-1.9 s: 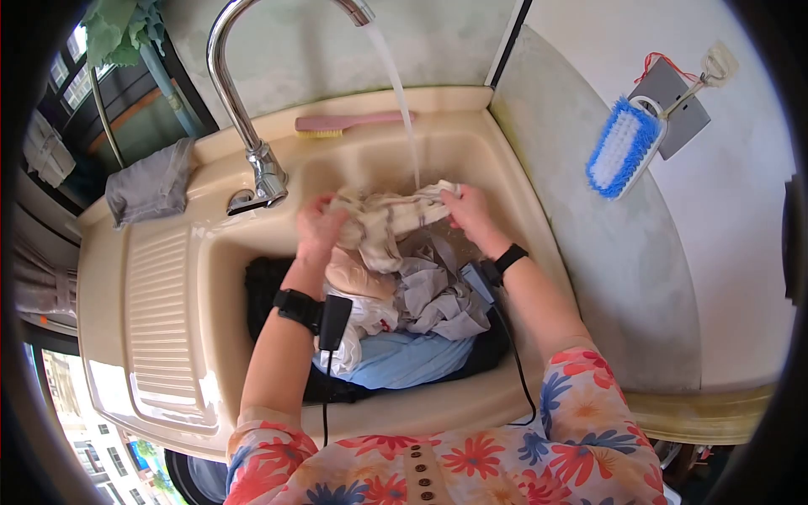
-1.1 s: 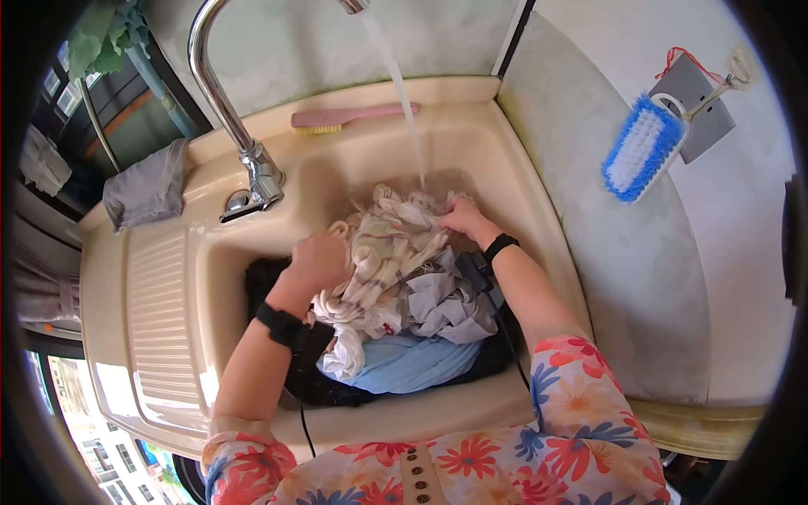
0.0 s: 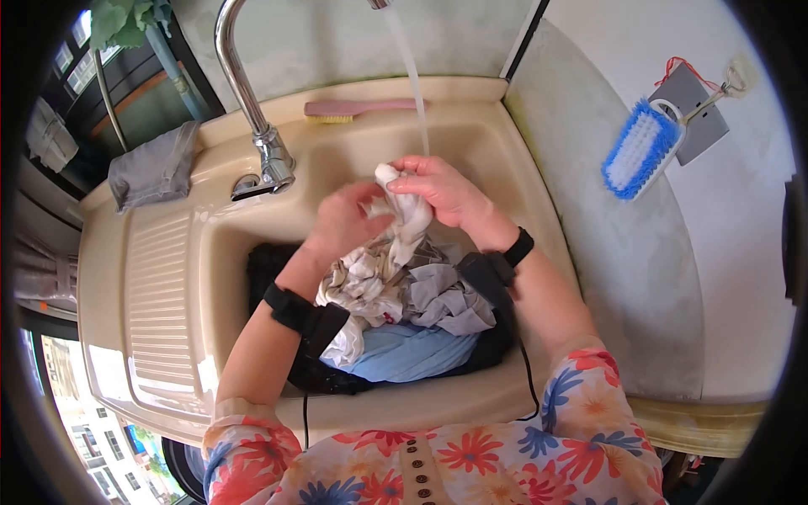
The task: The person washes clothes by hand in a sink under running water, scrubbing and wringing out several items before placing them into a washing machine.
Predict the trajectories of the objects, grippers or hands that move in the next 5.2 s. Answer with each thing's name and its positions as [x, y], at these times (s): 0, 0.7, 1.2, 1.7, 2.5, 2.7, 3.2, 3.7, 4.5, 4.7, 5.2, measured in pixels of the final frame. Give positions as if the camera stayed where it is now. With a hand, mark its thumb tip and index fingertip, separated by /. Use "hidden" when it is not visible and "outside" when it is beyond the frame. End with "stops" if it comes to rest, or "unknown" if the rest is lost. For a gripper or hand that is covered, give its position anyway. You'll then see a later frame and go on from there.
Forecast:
cream striped garment: [398, 234] [421, 140] [445, 135] [404, 233] [409, 233] [410, 208] [424, 139] [410, 203] [443, 128] [432, 149] [412, 214]
left hand: [387, 225]/[373, 200] [353, 138]/[350, 125] [378, 154]/[380, 135] [405, 208]/[410, 189] [430, 193]/[432, 179] [403, 249]/[402, 229] [328, 331]/[333, 317] [328, 329]/[330, 315] [328, 340]/[330, 325] stops
right hand: [392, 182]/[382, 176] [506, 30]/[491, 18] outside [404, 208]/[395, 176] [413, 210]/[420, 175] [422, 239]/[426, 223] outside [425, 222]/[416, 212] outside [505, 43]/[493, 24] [418, 227]/[415, 226]

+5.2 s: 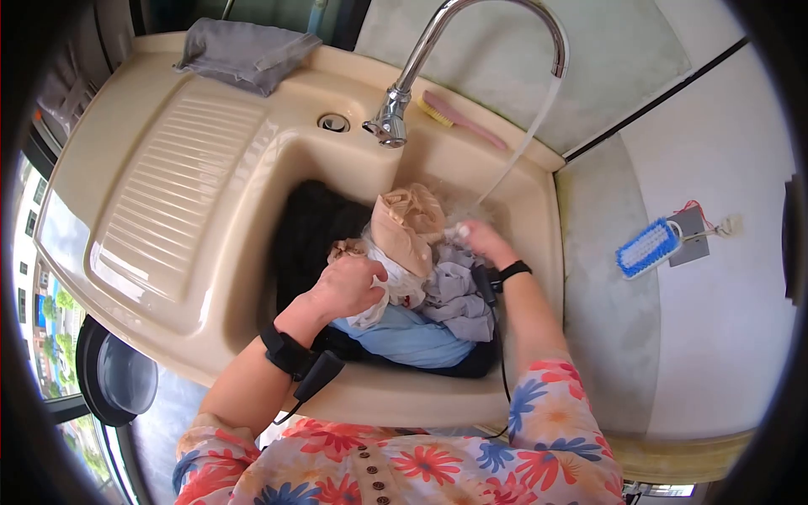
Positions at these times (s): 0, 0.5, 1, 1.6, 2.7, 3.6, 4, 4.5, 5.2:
cream striped garment: [457, 225] [533, 157] [486, 199] [440, 239] [434, 272] [440, 294] [439, 291] [415, 271] [104, 415]
left hand: [377, 292]/[379, 280] [403, 280]/[396, 215] [427, 243]/[421, 217] [390, 240]/[389, 241] [401, 257]/[439, 255] [415, 286]/[449, 279] [454, 310]/[460, 285] [416, 301]/[383, 261] [106, 448]/[99, 423]
right hand: [458, 237]/[453, 235] [648, 122]/[630, 92] [607, 190]/[596, 173] [442, 254]/[452, 209] [468, 230]/[447, 220] [500, 255]/[440, 218] [444, 246]/[436, 245] [424, 245]/[420, 241] [374, 277]/[367, 273]

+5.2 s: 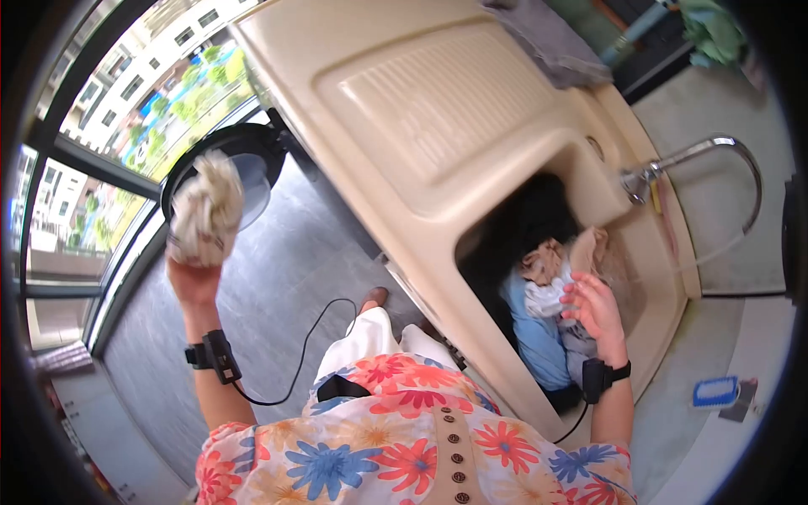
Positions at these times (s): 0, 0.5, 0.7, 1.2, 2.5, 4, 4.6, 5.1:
cream striped garment: [206, 211] [293, 292] hidden hidden hidden hidden hidden hidden
peach-beige garment: [587, 252] [587, 252] [587, 252] [587, 252] [609, 280] [608, 274] [647, 281] [649, 291]
left hand: [173, 239]/[189, 212] [276, 286]/[287, 282] [293, 185]/[309, 186] [220, 141]/[228, 134] [613, 273]/[616, 265] [628, 251]/[621, 245] [657, 273]/[665, 252] [644, 290]/[643, 281]
right hand: [581, 283]/[574, 278] [576, 285]/[571, 281] [579, 296]/[575, 292] [586, 347]/[600, 332] [612, 308]/[623, 293] [627, 277]/[622, 288] [678, 271]/[671, 267] [683, 287]/[677, 279]

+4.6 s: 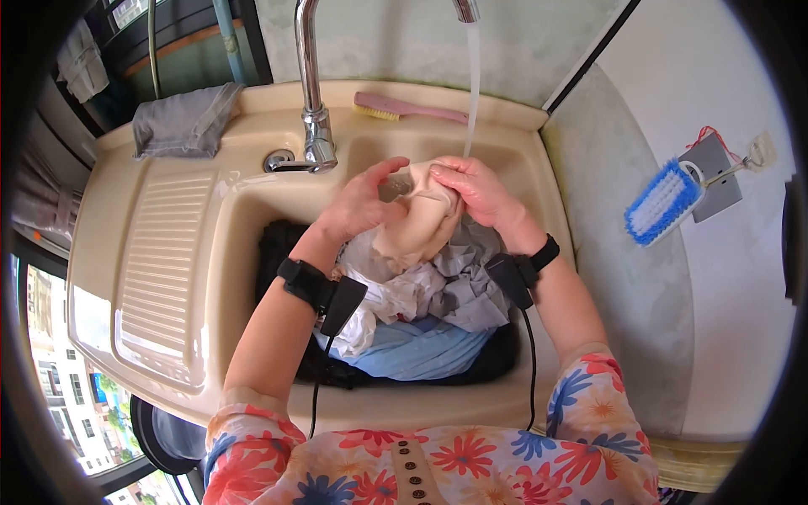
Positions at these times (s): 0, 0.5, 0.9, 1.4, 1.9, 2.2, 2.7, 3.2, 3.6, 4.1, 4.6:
peach-beige garment: [420, 215] [433, 221] [408, 230] [397, 229] [406, 207] [387, 261] [370, 244] [364, 304] [360, 287] [329, 261] [317, 270]
left hand: [404, 209]/[405, 167] [404, 246]/[405, 229] [391, 251]/[397, 234] [367, 276]/[354, 223] [371, 255]/[368, 229] [370, 284]/[373, 251] [381, 318]/[348, 249] [368, 346]/[383, 315] [356, 306]/[341, 298] [325, 293]/[331, 262] [285, 249]/[291, 246]
right hand: [433, 170]/[422, 176] [465, 173]/[458, 166] [395, 252]/[396, 222] [408, 214]/[398, 204] [448, 202]/[437, 180] [361, 316]/[365, 255] [357, 261]/[350, 244] [355, 294]/[339, 261] [337, 278]/[343, 273] [332, 247]/[352, 235] [305, 274]/[324, 263]

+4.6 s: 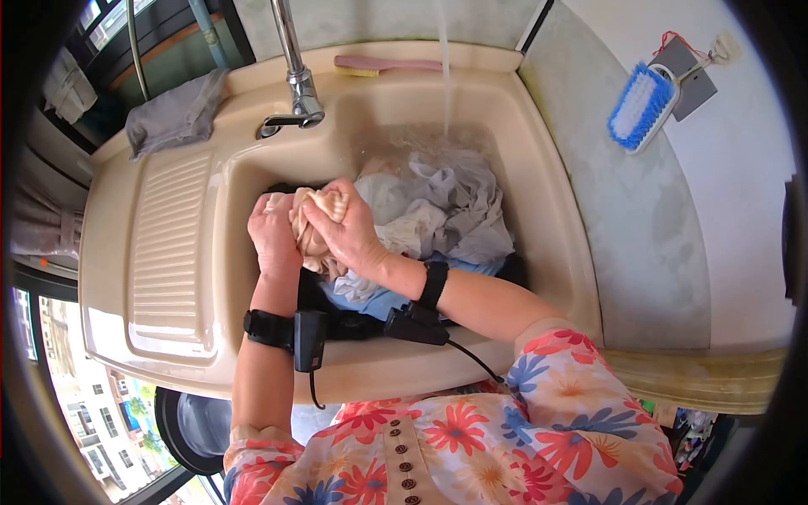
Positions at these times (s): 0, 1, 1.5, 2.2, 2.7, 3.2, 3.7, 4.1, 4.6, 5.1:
peach-beige garment: [316, 217] [376, 247] [170, 299] [288, 450] hidden hidden hidden hidden hidden hidden
white garment with red trim: [404, 234] [404, 234] [404, 234] [404, 234] [404, 234] [408, 253] [380, 242] [419, 112] [403, 178] [390, 213]
left hand: [281, 195]/[287, 192] [382, 241]/[372, 228] [151, 303]/[145, 285] [281, 452]/[280, 450] [211, 407]/[216, 399] [102, 369]/[98, 356] [327, 244]/[325, 221] [392, 184]/[366, 150] [359, 191]/[361, 167] [368, 194]/[371, 194]
right hand: [302, 209]/[319, 198] [349, 261]/[341, 257] [316, 261]/[317, 246] [313, 269]/[319, 265] [372, 254]/[380, 219] [390, 263]/[381, 245] [383, 218]/[374, 207] [450, 50]/[432, 48] [470, 140]/[463, 132] [442, 182]/[442, 182]

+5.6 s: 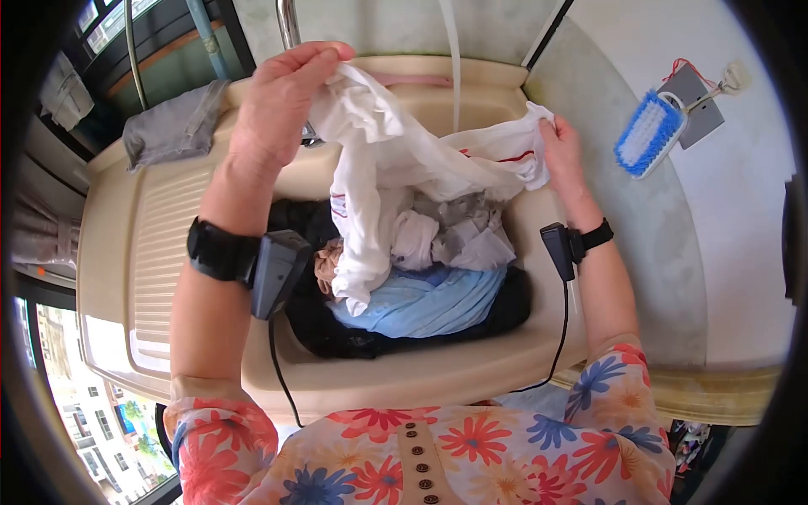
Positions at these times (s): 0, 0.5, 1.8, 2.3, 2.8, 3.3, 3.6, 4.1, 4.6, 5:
white garment with red trim: [398, 158] [415, 199] [423, 195] [399, 206] [408, 188] [418, 194] [415, 198] [425, 153] [421, 181] [418, 196]
left hand: [338, 56]/[354, 58] [404, 230]/[391, 194] [401, 204]/[386, 168] [368, 200]/[365, 201] [411, 209]/[397, 192] [382, 192]/[373, 183] [393, 226]/[385, 205] [338, 114]/[340, 101] unknown
right hand: [541, 120]/[536, 118] [446, 218]/[438, 184] [451, 154]/[450, 140] [440, 205]/[434, 180] [425, 188]/[425, 172] [450, 163]/[459, 157] [422, 210]/[424, 183] [488, 136]/[489, 114] unknown

